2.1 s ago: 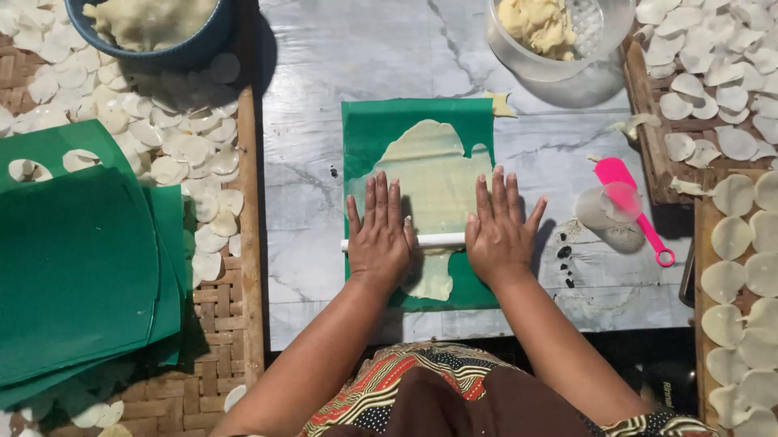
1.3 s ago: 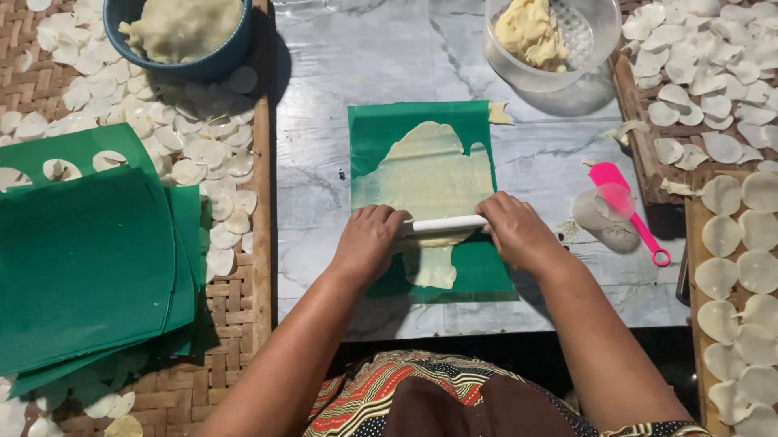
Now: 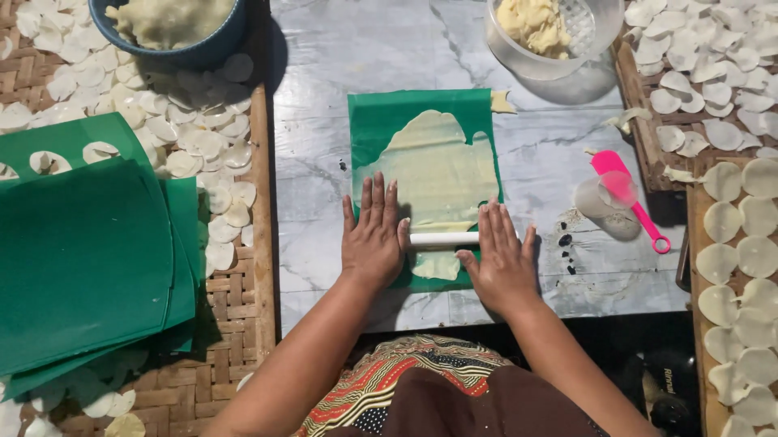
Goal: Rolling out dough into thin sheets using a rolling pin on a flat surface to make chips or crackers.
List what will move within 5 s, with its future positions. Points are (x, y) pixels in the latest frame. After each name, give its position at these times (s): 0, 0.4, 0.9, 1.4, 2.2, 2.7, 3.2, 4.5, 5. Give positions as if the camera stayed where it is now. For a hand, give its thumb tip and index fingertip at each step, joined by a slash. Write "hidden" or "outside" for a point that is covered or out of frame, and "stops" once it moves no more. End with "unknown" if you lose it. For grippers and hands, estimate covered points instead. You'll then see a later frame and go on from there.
white rolling pin: (438, 239) (428, 245) (427, 250) (426, 262) (430, 301) (436, 225) (424, 233) (413, 146) (401, 136)
left hand: (408, 222)/(393, 182) (393, 200)/(372, 162) (396, 215)/(373, 176) (390, 210)/(360, 179) (396, 287)/(377, 247) (402, 206)/(385, 171) (415, 191)/(397, 154) (388, 122)/(364, 87) (379, 125)/(355, 100)
right hand: (457, 253)/(481, 209) (462, 215)/(476, 179) (459, 226)/(478, 190) (460, 210)/(474, 179) (466, 296)/(466, 273) (481, 225)/(475, 206) (441, 251)/(472, 211) (425, 136)/(437, 93) (415, 132)/(435, 98)

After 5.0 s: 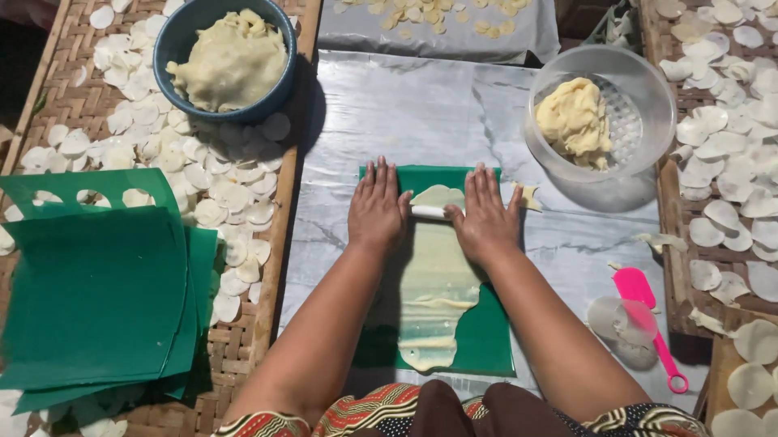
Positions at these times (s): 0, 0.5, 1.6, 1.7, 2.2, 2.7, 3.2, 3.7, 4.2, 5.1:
white rolling pin: (430, 212) (422, 204) (425, 181) (428, 176) (459, 221) (459, 221) (459, 221) (459, 221) (457, 216) (484, 270)
green plastic sheet: (433, 267) (433, 267) (433, 267) (433, 267) (433, 267) (433, 267) (438, 251) (438, 254) (433, 248) (433, 248)
thin rolled dough sheet: (434, 272) (434, 272) (434, 272) (434, 272) (434, 272) (434, 272) (433, 252) (430, 255) (436, 250) (436, 250)
small flat dough scrap: (530, 197) (530, 197) (530, 197) (530, 197) (530, 197) (540, 202) (485, 286) (500, 274) (493, 275) hidden
left hand: (411, 194)/(392, 166) (401, 186)/(384, 156) (429, 254)/(418, 212) (434, 281)/(432, 236) (396, 245)/(395, 207) (423, 268)/(415, 227) (458, 308)/(471, 272) (459, 319)/(490, 283) (465, 295)/(479, 263) (457, 246)/(445, 207)
right hand: (445, 205)/(469, 174) (441, 203)/(468, 171) (459, 204)/(463, 186) (465, 192)/(466, 180) (505, 210)/(505, 202) (541, 209)/(543, 197) (498, 286)/(497, 256) (518, 272)/(511, 260) (501, 247)/(500, 228) (511, 251)/(535, 226)

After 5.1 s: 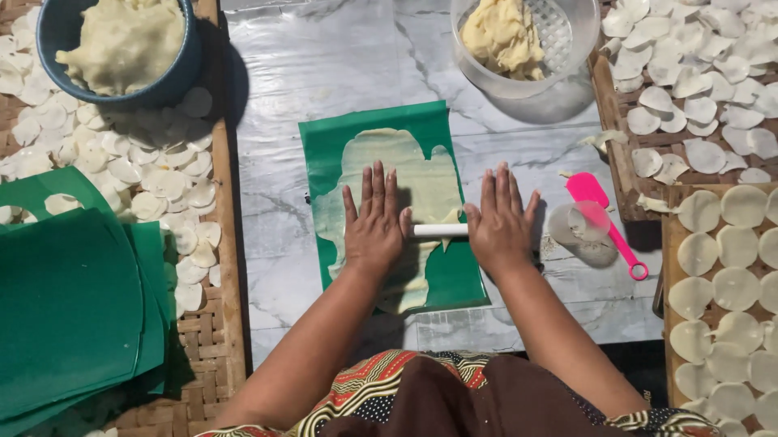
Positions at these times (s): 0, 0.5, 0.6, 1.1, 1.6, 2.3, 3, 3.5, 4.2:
white rolling pin: (438, 229) (436, 252) (425, 262) (429, 224) (428, 215) (430, 238) (433, 256) (432, 266) (435, 327)
left hand: (410, 209)/(392, 171) (406, 235)/(389, 200) (404, 257)/(389, 220) (393, 185)/(375, 154) (387, 174)/(367, 142) (395, 222)/(376, 186) (393, 223)/(375, 185) (390, 212)/(357, 181) (400, 325)/(392, 290)
right hand: (466, 205)/(487, 174) (461, 243)/(481, 204) (463, 275)/(479, 235) (482, 230)/(481, 217) (463, 175)/(478, 146) (462, 228)/(479, 192) (466, 223)/(475, 188) (461, 217)/(476, 184) (484, 332)/(485, 312)

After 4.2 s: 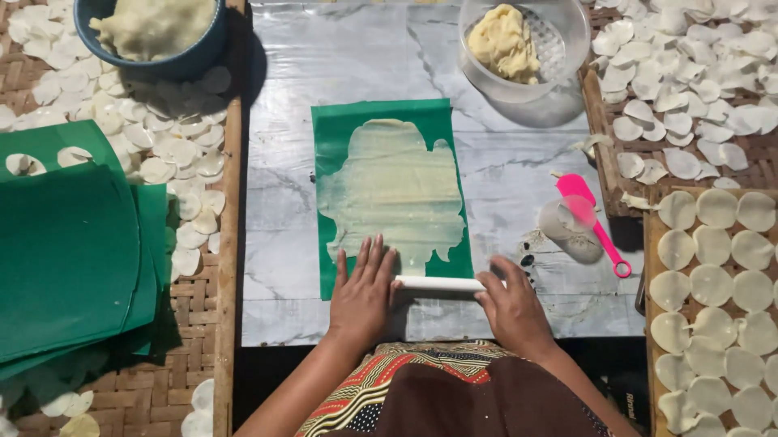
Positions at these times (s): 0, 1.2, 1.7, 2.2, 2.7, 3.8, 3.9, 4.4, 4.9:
white rolling pin: (432, 284) (418, 152) (424, 137) (432, 155) (441, 149) stops
green plastic sheet: (391, 198) (391, 198) (398, 176) (398, 191) stops
thin rolled dough sheet: (391, 200) (391, 200) (405, 176) (407, 183) stops
small yellow dough piece: hidden hidden hidden hidden hidden hidden hidden (514, 39) (587, 6)
yellow dough lump: (503, 44) (503, 44) (503, 44) (503, 44) (503, 44) (505, 36) (502, 34) (507, 38) (520, 61)
clear plastic bowl: (525, 42) (525, 42) (525, 42) (525, 42) (525, 42) (525, 42) (525, 42) (533, 38) (532, 57)
left hand: (399, 283)/(393, 250) (391, 103)/(375, 68) (402, 133)/(391, 104) (409, 159)/(397, 122) (454, 142)/(449, 100) (437, 60)/(447, 31) (455, 52)/(447, 0) (507, 72)/(505, 31) (498, 64)/(501, 44)
right hand: (478, 295)/(479, 276) (446, 118)/(460, 92) (437, 148)/(451, 117) (470, 168)/(465, 149) (465, 136)/(429, 123) (500, 53)/(500, 36) (499, 60)/(496, 39) (509, 53)/(512, 39) (590, 31)/(606, 19)

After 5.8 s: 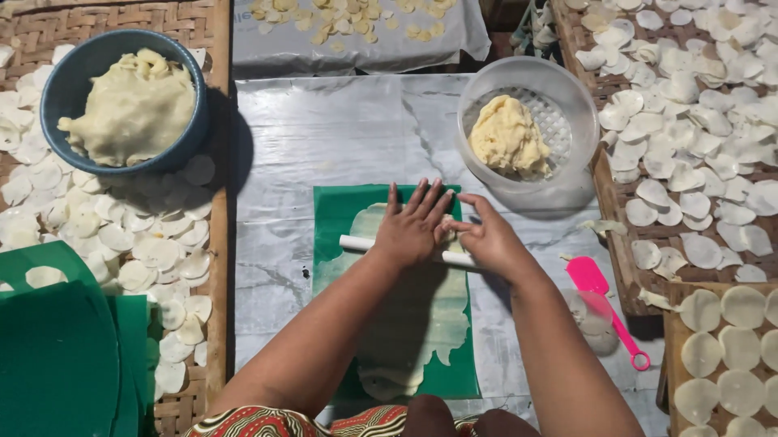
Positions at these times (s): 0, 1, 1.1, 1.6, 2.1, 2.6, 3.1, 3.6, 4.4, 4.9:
white rolling pin: (419, 252) (421, 247) (416, 236) (418, 236) (400, 248) (401, 222) (398, 220) (404, 239) (404, 252) (409, 243)
small yellow dough piece: (447, 226) (410, 242) stops
left hand: (448, 226)/(448, 194) (416, 309)/(404, 259) (404, 287)/(390, 243) (396, 237)/(384, 199) (397, 312)/(387, 269) (403, 319)/(391, 276) (363, 279)/(361, 248) (373, 230)/(359, 200) (372, 252)/(355, 217) (365, 247)/(362, 240)
right hand: (462, 241)/(462, 196) (478, 258)/(463, 243) (477, 246)/(461, 233) (439, 238)/(453, 202) (463, 227)/(458, 222) (372, 221)/(395, 179) (461, 231)/(451, 213) (431, 246)/(444, 211) (437, 265)/(454, 226) (457, 240)/(448, 229)

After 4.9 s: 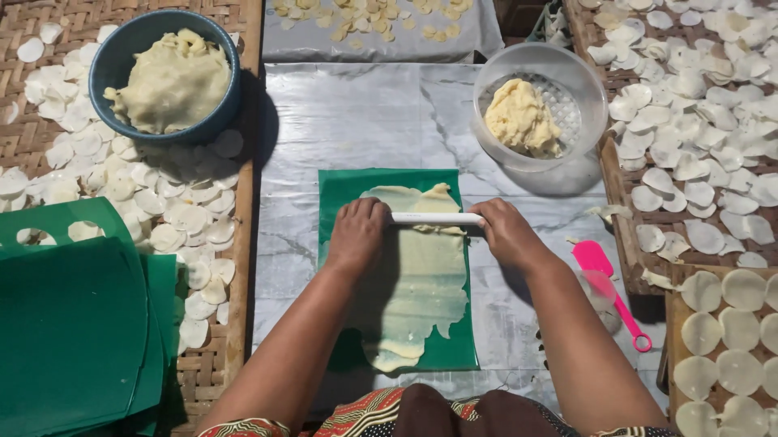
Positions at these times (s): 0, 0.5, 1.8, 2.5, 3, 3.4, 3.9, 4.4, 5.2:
white rolling pin: (432, 218) (436, 245) (436, 270) (433, 228) (430, 243) (432, 248) (428, 263) (431, 266) (434, 289)
left hand: (387, 222)/(385, 216) (394, 239)/(391, 232) (400, 261)/(389, 227) (398, 187)/(383, 152) (392, 228)/(379, 188) (396, 211)/(378, 173) (390, 256)/(379, 218) (390, 222)/(372, 187) (394, 265)/(378, 221)
right hand: (478, 222)/(468, 211) (490, 251)/(478, 237) (474, 278)/(480, 259) (471, 201)/(476, 189) (462, 239)/(482, 207) (472, 214)/(490, 186) (461, 261)/(480, 226) (475, 223)/(492, 198) (476, 269)/(500, 242)

